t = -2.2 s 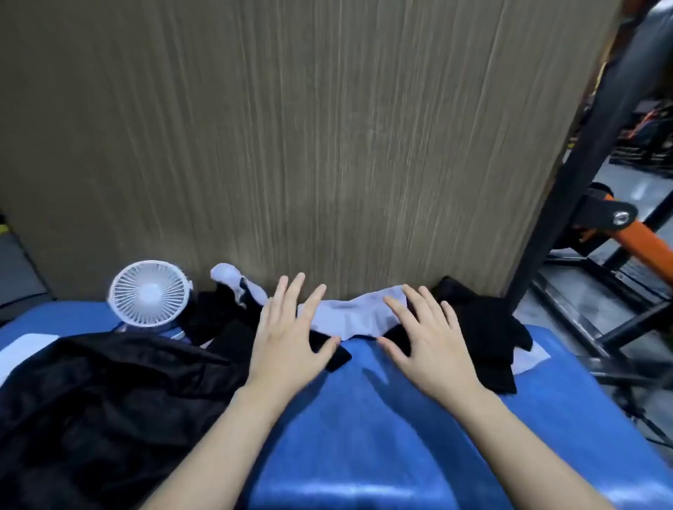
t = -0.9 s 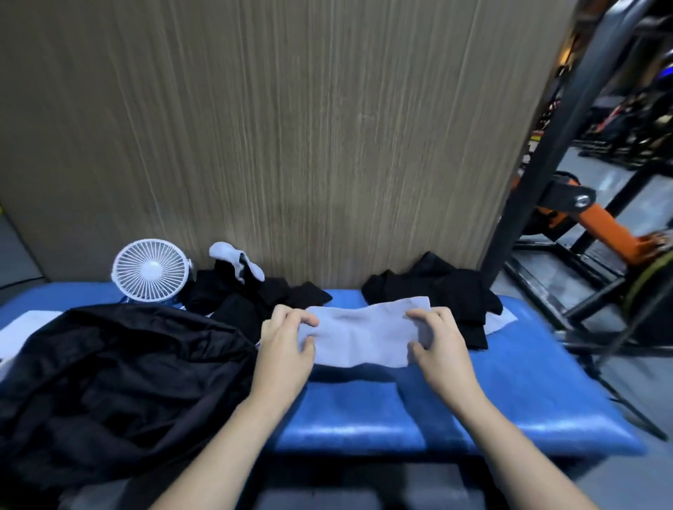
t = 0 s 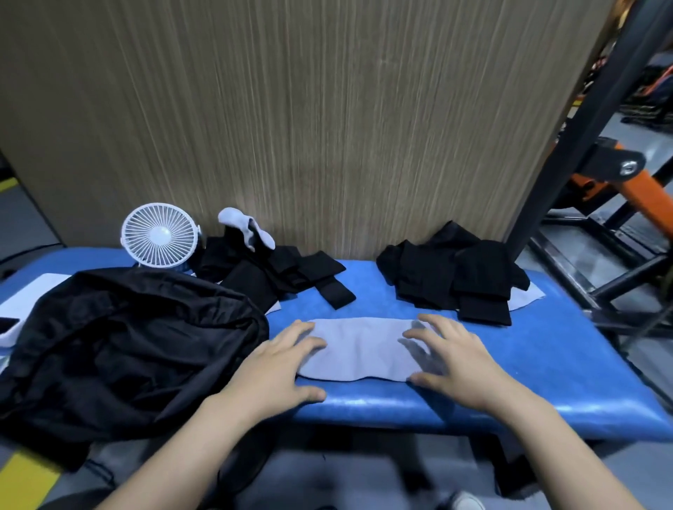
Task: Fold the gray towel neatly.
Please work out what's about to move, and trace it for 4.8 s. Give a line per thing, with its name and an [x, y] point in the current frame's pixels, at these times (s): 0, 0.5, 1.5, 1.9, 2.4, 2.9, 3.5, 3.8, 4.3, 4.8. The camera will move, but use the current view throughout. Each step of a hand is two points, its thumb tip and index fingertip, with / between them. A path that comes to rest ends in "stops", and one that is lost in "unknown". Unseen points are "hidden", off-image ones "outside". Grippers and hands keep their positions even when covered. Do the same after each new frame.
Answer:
gray fabric sleeve (towel): [361, 348] [371, 359] [377, 364] [380, 365] [376, 368] [340, 375] [339, 377] [346, 367] stops
left hand: [326, 391]/[329, 339] [316, 389]/[330, 353] [294, 357]/[321, 354] [296, 359]/[324, 349] [307, 365]/[329, 344] [313, 368]/[327, 330] [299, 363]/[335, 342] [318, 349]/[331, 338] [328, 366]/[328, 336] [329, 338]/[331, 334]
right hand: [409, 375]/[404, 333] [455, 392]/[424, 361] [441, 372]/[428, 358] [450, 367]/[437, 354] [438, 337]/[421, 322] [344, 352]/[336, 335] [337, 359]/[332, 360] [365, 356]/[358, 347] [375, 375]/[366, 350] [382, 366]/[378, 356]

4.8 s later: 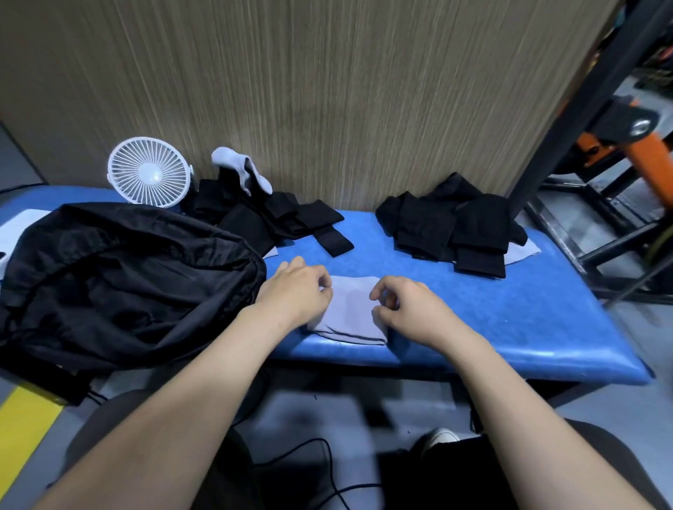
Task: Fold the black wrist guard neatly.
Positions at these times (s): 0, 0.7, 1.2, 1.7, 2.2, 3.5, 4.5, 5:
black wrist guard with strap: [323, 224] [324, 220] [338, 236] [348, 244] [344, 230] [430, 272] [440, 296] [427, 312]
left hand: [327, 281]/[328, 279] [322, 244]/[323, 216] [313, 250]/[327, 214] [320, 243]/[326, 231] [315, 237]/[311, 232] [435, 257]/[430, 265] [423, 281]/[420, 271] [426, 288]/[428, 284]
right hand: [379, 310]/[375, 301] [325, 246]/[348, 229] [346, 260]/[357, 241] [374, 259]/[381, 240] [409, 250]/[411, 246] [482, 288]/[485, 271] [473, 282]/[481, 272] [427, 321]/[428, 287]

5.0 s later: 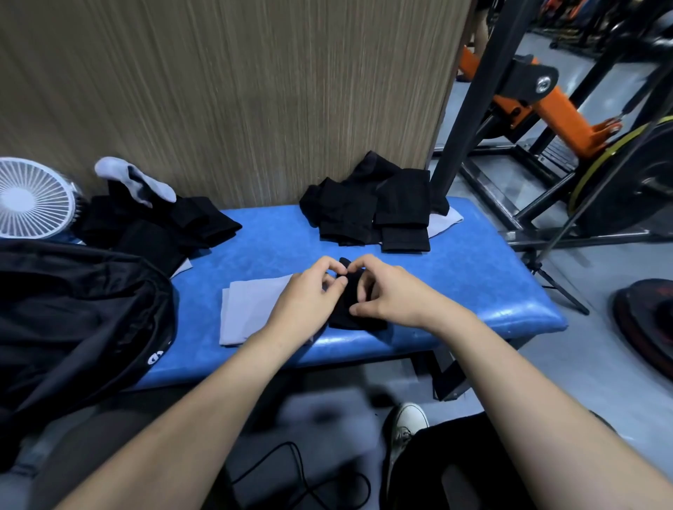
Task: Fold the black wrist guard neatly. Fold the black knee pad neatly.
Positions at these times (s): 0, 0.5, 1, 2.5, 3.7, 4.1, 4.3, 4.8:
black knee pad with gray ring: [348, 208] [348, 208] [348, 208] [332, 203] [277, 248] [273, 255] [278, 259] [279, 255]
left hand: [345, 277]/[346, 272] [341, 289]/[338, 277] [341, 299]/[341, 281] [310, 224]/[314, 215] [224, 265]/[242, 248] [240, 258]/[230, 218] [226, 257]/[241, 239] [209, 256]/[231, 243]
right hand: [351, 310]/[349, 275] [367, 309]/[362, 287] [356, 313]/[351, 287] [344, 227]/[354, 207] [326, 246]/[323, 235] [328, 262]/[319, 248] [330, 265]/[328, 249] [358, 245]/[344, 235]

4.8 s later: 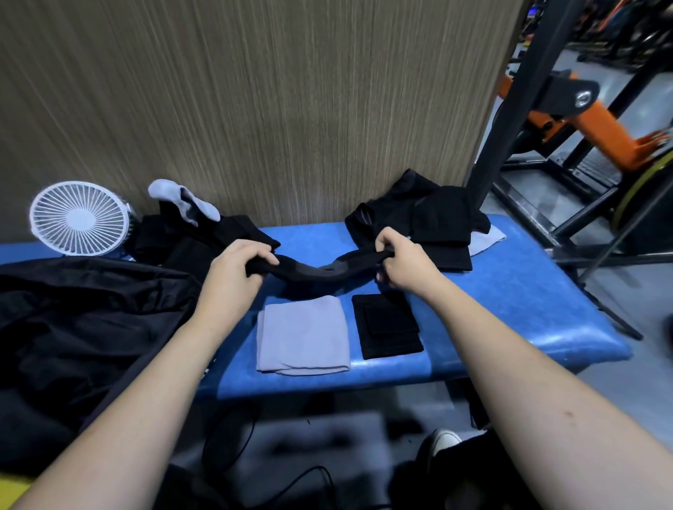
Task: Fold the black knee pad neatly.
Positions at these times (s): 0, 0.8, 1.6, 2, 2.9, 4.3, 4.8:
black knee pad with gray ring: [319, 274] [332, 276] [328, 277] [287, 280] [301, 278] [365, 260] [475, 310]
left hand: [252, 275]/[274, 263] [244, 295]/[280, 288] [252, 287]/[277, 270] [253, 287]/[273, 266] [279, 279]/[281, 275] [314, 260]/[342, 249] [444, 303]/[448, 303]
right hand: [398, 264]/[384, 255] [413, 272]/[400, 268] [386, 258]/[366, 241] [306, 266]/[286, 255] [329, 280]/[321, 264] [399, 260]/[386, 249] [504, 312]/[487, 299]

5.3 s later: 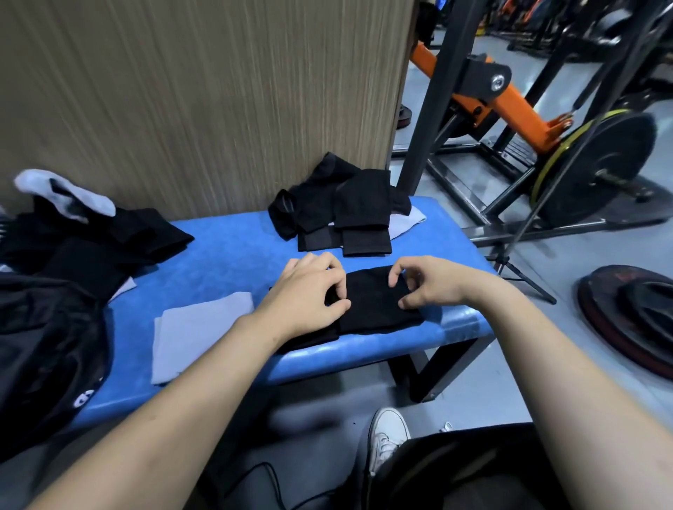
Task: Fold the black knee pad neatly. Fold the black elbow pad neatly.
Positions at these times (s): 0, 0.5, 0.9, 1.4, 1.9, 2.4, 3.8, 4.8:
black elbow pad with gray ring: [362, 199] [362, 199] [362, 199] [367, 196] [343, 211] [298, 223] [225, 271] [232, 255]
left hand: [349, 300]/[339, 297] [335, 285]/[331, 282] [308, 254]/[307, 253] [361, 227]/[359, 200] [306, 217]/[319, 204] [224, 216]/[230, 206] [211, 266]/[218, 254] [188, 263]/[204, 242]
right hand: [399, 306]/[392, 288] [390, 262]/[387, 260] [395, 240]/[393, 224] [378, 217]/[370, 209] [385, 215]/[382, 198] [364, 203]/[369, 205] [230, 255]/[221, 236] [256, 253]/[254, 232]

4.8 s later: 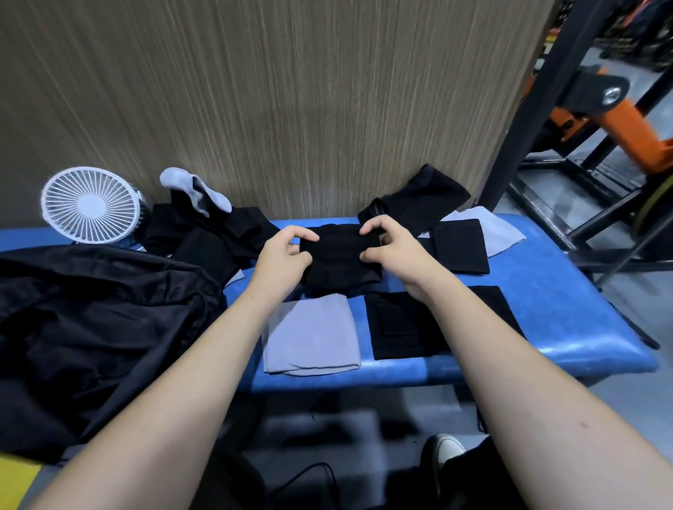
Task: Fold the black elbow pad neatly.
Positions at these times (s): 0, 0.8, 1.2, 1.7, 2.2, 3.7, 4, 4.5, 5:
black elbow pad with gray ring: [340, 258] [480, 309] [478, 310] [469, 317] stops
black wrist guard with strap: [457, 246] [457, 246] [457, 246] [457, 246] [455, 246] [449, 244] [413, 248] [374, 244] [394, 296]
left hand: [300, 260]/[316, 243] [453, 297]/[456, 287] [451, 298]/[448, 291] [447, 280]/[443, 285] [408, 252]/[383, 245] [422, 247]/[403, 237] [408, 244]/[411, 239] [364, 240]/[363, 239] [378, 272]/[382, 262]
right hand: [362, 258]/[361, 237] [511, 304]/[502, 287] [507, 299]/[505, 287] [500, 285]/[502, 287] [472, 250]/[498, 264] [473, 238]/[493, 241] [416, 244]/[433, 246] [398, 235]/[403, 224] [405, 273]/[401, 262]

